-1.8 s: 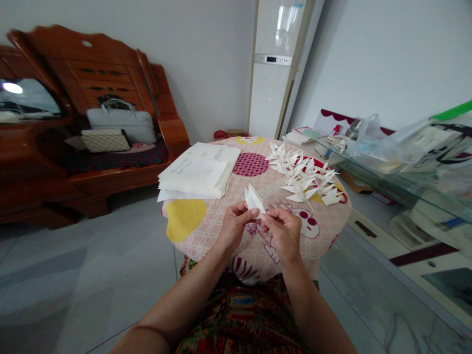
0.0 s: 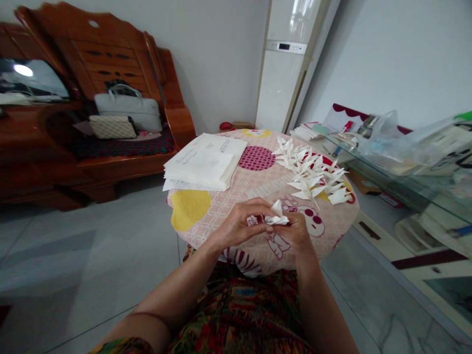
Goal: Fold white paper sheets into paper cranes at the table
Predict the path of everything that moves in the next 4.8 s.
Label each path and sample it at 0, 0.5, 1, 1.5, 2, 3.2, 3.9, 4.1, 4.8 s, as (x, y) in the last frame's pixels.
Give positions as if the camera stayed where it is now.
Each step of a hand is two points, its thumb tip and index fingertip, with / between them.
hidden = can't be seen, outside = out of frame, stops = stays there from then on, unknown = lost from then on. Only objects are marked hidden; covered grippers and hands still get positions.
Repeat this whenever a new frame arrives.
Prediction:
white folded paper crane: (277, 216) (283, 224) (282, 224) (279, 227) (278, 224) (273, 227) (271, 235) (271, 235) (270, 229)
left hand: (275, 230)/(281, 219) (277, 238)/(280, 232) (278, 235)/(278, 231) (276, 234)/(274, 233) (275, 228)/(273, 225) (276, 228)/(268, 227) (275, 234)/(273, 236) (277, 235)/(271, 236) (271, 216)/(262, 224)
right hand: (266, 229)/(270, 228) (268, 234)/(276, 238) (269, 237)/(274, 240) (267, 237)/(271, 241) (265, 236)/(269, 240) (262, 238)/(265, 242) (263, 248)/(266, 250) (264, 248)/(265, 249) (264, 242)/(267, 246)

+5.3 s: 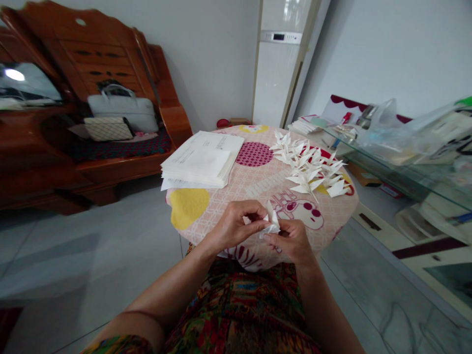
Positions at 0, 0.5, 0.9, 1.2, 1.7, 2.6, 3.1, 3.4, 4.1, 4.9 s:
white folded paper crane: (272, 224) (268, 227) (264, 223) (268, 211) (260, 215) (261, 214) (261, 214) (262, 217) (266, 222) (263, 210)
left hand: (274, 223)/(267, 224) (273, 214)/(262, 220) (261, 200)/(255, 216) (253, 208)/(259, 198) (264, 221)/(261, 219) (265, 223)/(260, 225) (267, 223)/(261, 224) (266, 228)/(262, 228) (270, 233)/(260, 234) (267, 219)/(260, 221)
right hand: (264, 237)/(266, 240) (263, 240)/(264, 241) (262, 236)/(268, 242) (269, 223)/(277, 235) (264, 226)/(266, 230) (269, 223)/(264, 221) (272, 221)/(263, 219) (266, 224)/(265, 227) (275, 223)/(283, 237) (277, 209)/(278, 198)

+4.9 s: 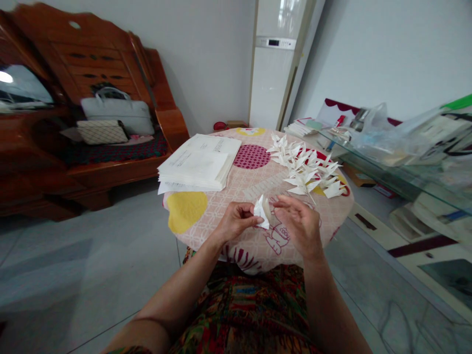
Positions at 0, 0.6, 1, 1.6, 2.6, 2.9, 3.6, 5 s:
white folded paper crane: (261, 212) (257, 162) (253, 158) (255, 159) (255, 166) stops
left hand: (266, 222)/(258, 224) (260, 164)/(252, 173) (255, 157)/(250, 168) (257, 163)/(250, 171) (256, 166)/(255, 167) (254, 164)/(254, 167) (254, 169)/(254, 173) (252, 161)/(254, 171)
right hand: (275, 212)/(276, 200) (257, 169)/(261, 172) (253, 162)/(257, 167) (255, 165)/(258, 171) (254, 172)/(255, 176) (253, 168)/(254, 174) (257, 166)/(258, 174) (260, 161)/(264, 175)

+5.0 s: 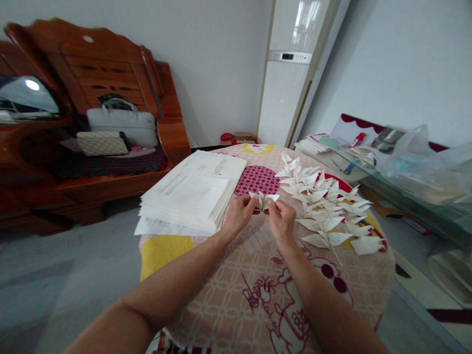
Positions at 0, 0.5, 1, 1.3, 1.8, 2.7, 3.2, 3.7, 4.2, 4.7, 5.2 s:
left hand: (259, 196)/(261, 207) (261, 196)/(261, 205) (259, 193)/(255, 202) (258, 193)/(253, 203) (254, 193)/(255, 196) (263, 196)/(260, 208) (261, 195)/(258, 205) (262, 197)/(262, 203) (262, 197)/(261, 202) (260, 197)/(257, 202) (258, 195)/(256, 199)
right hand: (269, 199)/(273, 216) (272, 197)/(269, 205) (271, 198)/(273, 204) (271, 200)/(275, 204) (272, 197)/(276, 203) (268, 203)/(267, 205) stops

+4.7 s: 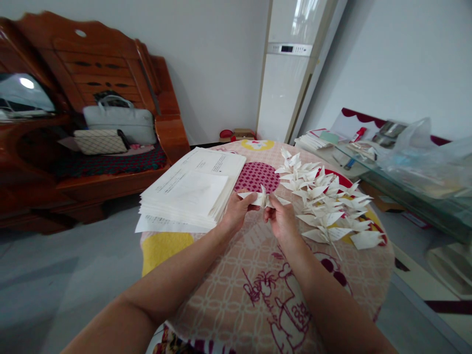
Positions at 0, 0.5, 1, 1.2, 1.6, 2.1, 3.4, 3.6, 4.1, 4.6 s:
left hand: (260, 193)/(256, 198) (258, 191)/(256, 196) (259, 193)/(256, 199) (259, 191)/(254, 200) (259, 192)/(254, 202) (256, 203)/(258, 196) (264, 197)/(259, 206) stops

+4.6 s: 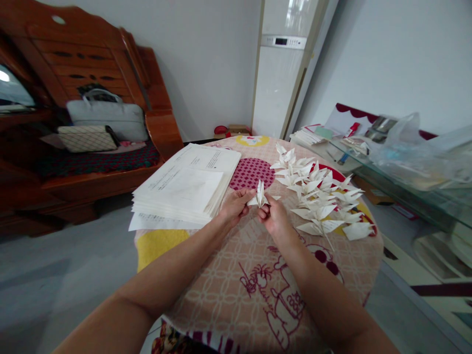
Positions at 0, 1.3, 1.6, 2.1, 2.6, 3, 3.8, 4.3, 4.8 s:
left hand: (259, 189)/(253, 200) (255, 186)/(247, 199) (257, 191)/(253, 199) (252, 201)/(259, 190) (251, 203)/(254, 206) (253, 199)/(257, 210) (255, 198)/(258, 211) (252, 196)/(260, 207) (256, 196)/(260, 203)
right hand: (263, 190)/(267, 203) (264, 201)/(256, 187) (264, 200)/(259, 202) (267, 199)/(265, 201) (263, 200)/(261, 202) (266, 201)/(259, 203) (266, 201)/(258, 202) (265, 199)/(257, 201) (268, 197)/(260, 199)

